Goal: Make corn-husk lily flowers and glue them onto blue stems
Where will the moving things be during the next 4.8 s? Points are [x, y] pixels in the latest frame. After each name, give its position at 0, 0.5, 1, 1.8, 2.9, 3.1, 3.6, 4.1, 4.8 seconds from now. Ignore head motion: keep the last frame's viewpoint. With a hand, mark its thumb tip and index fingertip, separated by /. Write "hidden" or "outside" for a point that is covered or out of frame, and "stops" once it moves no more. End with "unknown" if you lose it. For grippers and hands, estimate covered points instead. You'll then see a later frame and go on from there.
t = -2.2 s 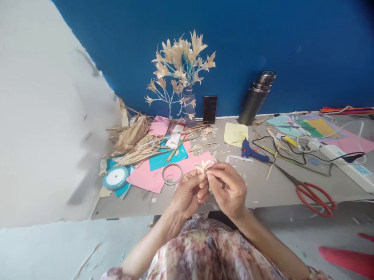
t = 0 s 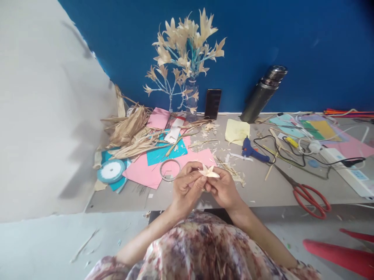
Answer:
small cream corn-husk lily flower: [208, 173] [204, 158] [211, 157] [205, 161] [198, 153] [199, 143] [189, 139] [198, 146] [202, 147]
left hand: [206, 177]/[211, 185] [200, 159]/[203, 165] [210, 156]/[211, 163] [211, 168]/[207, 168] [198, 154]/[200, 164] [197, 147]/[198, 155] [188, 143]/[187, 149] [194, 148]/[195, 153] [199, 152]/[200, 147]
right hand: [205, 176]/[202, 181] [210, 168]/[206, 171] [213, 160]/[213, 161] [211, 160]/[210, 163] [224, 177]/[222, 182] [221, 174]/[219, 178] [198, 155]/[196, 160] [201, 148]/[201, 151] [206, 142]/[209, 149]

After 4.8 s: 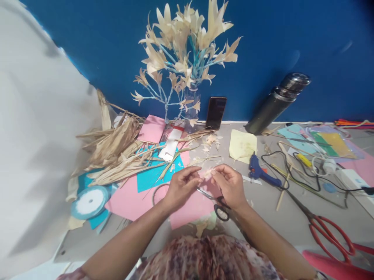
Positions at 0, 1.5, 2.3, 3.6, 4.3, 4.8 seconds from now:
small cream corn-husk lily flower: [205, 173] [192, 161] [188, 162] [194, 172] stops
left hand: [201, 179]/[202, 171] [188, 165]/[184, 168] [189, 166]/[190, 167] [195, 173]/[191, 174] [196, 174]/[195, 176] [195, 175]/[195, 182]
right hand: [211, 170]/[213, 177] [209, 151]/[209, 153] [194, 169]/[197, 175] [198, 175]/[198, 170] [200, 173]/[199, 175] [202, 173]/[198, 176]

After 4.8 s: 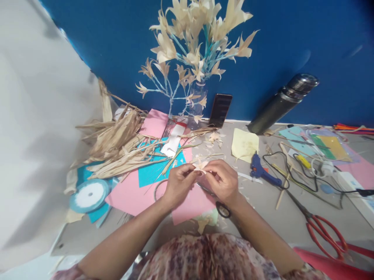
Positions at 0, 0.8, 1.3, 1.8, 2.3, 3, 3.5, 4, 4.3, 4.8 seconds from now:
left hand: [199, 171]/[199, 178] [193, 174]/[194, 181] [194, 175]/[196, 180] [198, 173]/[199, 178] [195, 172]/[196, 176] [202, 175]/[199, 177] [206, 179]/[204, 176] [203, 173]/[198, 176] [202, 174]/[200, 176] [197, 175]/[198, 180]

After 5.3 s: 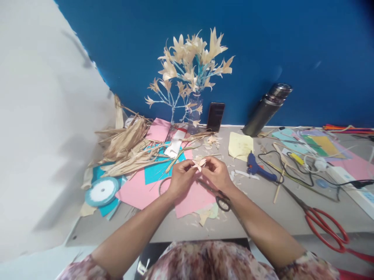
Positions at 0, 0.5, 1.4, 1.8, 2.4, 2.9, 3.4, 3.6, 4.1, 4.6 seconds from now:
small cream corn-husk lily flower: [199, 164] [199, 165] [199, 163] [200, 164] [202, 164] [202, 165] [200, 162] [200, 162] [201, 163] [191, 156]
left hand: [197, 169]/[199, 170] [197, 169]/[199, 173] [199, 170]/[197, 175] [200, 173]/[198, 178] [202, 168]/[201, 167] [202, 170]/[202, 168] [197, 167]/[198, 160] [197, 168]/[199, 160] [197, 169]/[201, 169] [192, 160]/[190, 162]
right hand: [202, 169]/[200, 165] [201, 169]/[201, 166] [203, 162]/[204, 161] [203, 164]/[205, 162] [206, 160]/[208, 160] [206, 162]/[208, 161] [205, 161]/[206, 161] [205, 161]/[206, 162] [204, 163]/[204, 163] [252, 136]/[253, 136]

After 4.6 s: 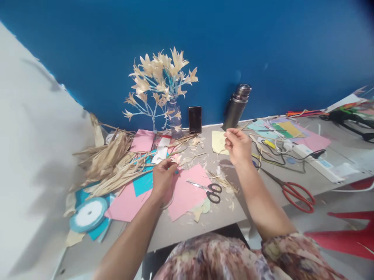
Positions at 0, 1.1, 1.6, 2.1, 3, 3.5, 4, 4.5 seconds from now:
small cream corn-husk lily flower: [176, 160] [110, 195] [106, 194] [177, 165] [170, 164] [173, 169] [176, 169] [179, 170]
thin wire stem: hidden hidden [196, 119] [201, 173] [189, 179] stops
left hand: [178, 164]/[176, 166] [121, 200]/[112, 201] [118, 201]/[113, 203] [189, 172]/[182, 172] [181, 170]/[180, 168] [186, 172]/[181, 172] [190, 173]/[185, 175] [193, 174]/[190, 177]
right hand: [224, 132]/[226, 132] [151, 181]/[152, 184] [192, 128]/[191, 131] [203, 174]/[204, 178] [193, 181]/[193, 187] [198, 183]/[198, 191] [197, 184]/[198, 192] [196, 182]/[195, 191]

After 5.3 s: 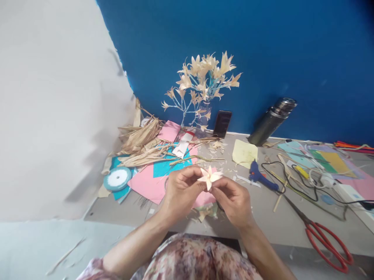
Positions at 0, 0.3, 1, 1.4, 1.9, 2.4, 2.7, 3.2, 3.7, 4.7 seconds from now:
small cream corn-husk lily flower: [209, 177] [209, 177] [207, 177] [206, 166] [210, 162] [212, 165] [215, 176] [213, 177] [210, 153] [186, 137]
thin wire stem: hidden hidden [210, 191] [208, 184] [210, 180] [211, 188] [214, 202] hidden hidden [200, 150]
left hand: [212, 183]/[211, 185] [210, 184]/[207, 184] [211, 185]/[206, 185] [212, 182]/[207, 175] [213, 173]/[212, 181] [215, 194]/[217, 195] [215, 212]/[219, 214] [227, 189]/[232, 191] [217, 160]/[221, 161] [208, 157]/[213, 160]
right hand: [212, 188]/[211, 193] [210, 189]/[208, 193] [213, 194]/[207, 193] [211, 188]/[207, 185] [210, 187]/[208, 190] [211, 215]/[210, 217] [214, 219]/[212, 222] [229, 184]/[222, 182] [217, 160]/[213, 163] [213, 163]/[206, 160]

